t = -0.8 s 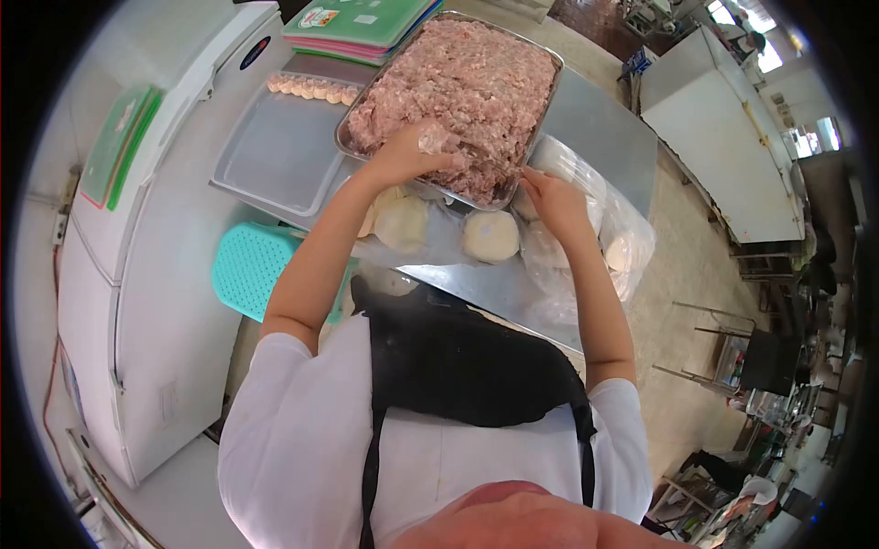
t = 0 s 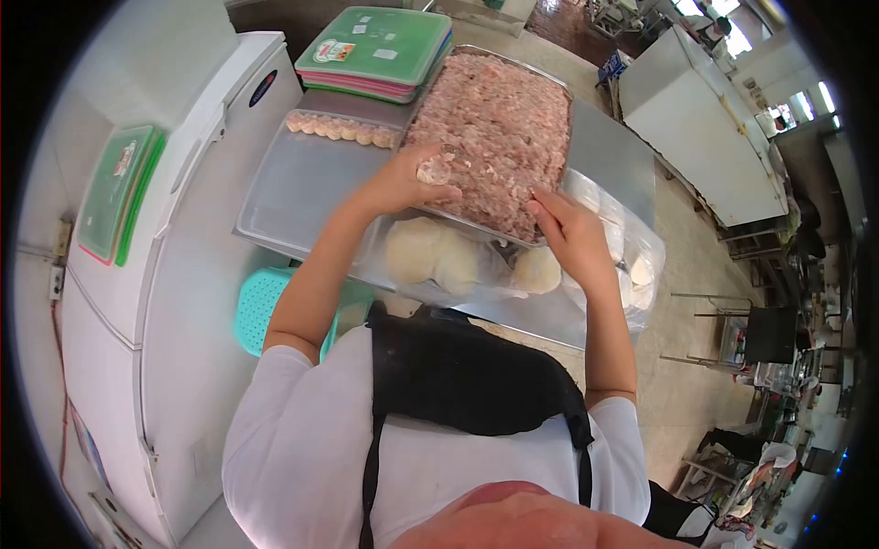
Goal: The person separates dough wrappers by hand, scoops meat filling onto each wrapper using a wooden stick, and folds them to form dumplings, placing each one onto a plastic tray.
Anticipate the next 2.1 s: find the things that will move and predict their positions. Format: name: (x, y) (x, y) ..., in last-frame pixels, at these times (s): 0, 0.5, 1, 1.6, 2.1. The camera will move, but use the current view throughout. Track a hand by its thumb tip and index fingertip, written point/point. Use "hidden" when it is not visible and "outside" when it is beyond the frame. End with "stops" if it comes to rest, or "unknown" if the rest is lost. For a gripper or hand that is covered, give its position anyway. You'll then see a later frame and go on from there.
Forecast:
meat-filled dumpling: (434, 170) (339, 154) (360, 152) (392, 149) hidden
wooden stick: (526, 194) (506, 217) (511, 233) (528, 193) (543, 227)
left hand: (456, 190)/(445, 160) (346, 172)/(344, 148) (390, 155)/(395, 119) (410, 244)/(411, 228) (464, 263)/(466, 254)
right hand: (535, 206)/(534, 194) (503, 225)/(505, 220) (510, 250)/(511, 246) (547, 204)/(558, 212) (546, 227)/(558, 229)

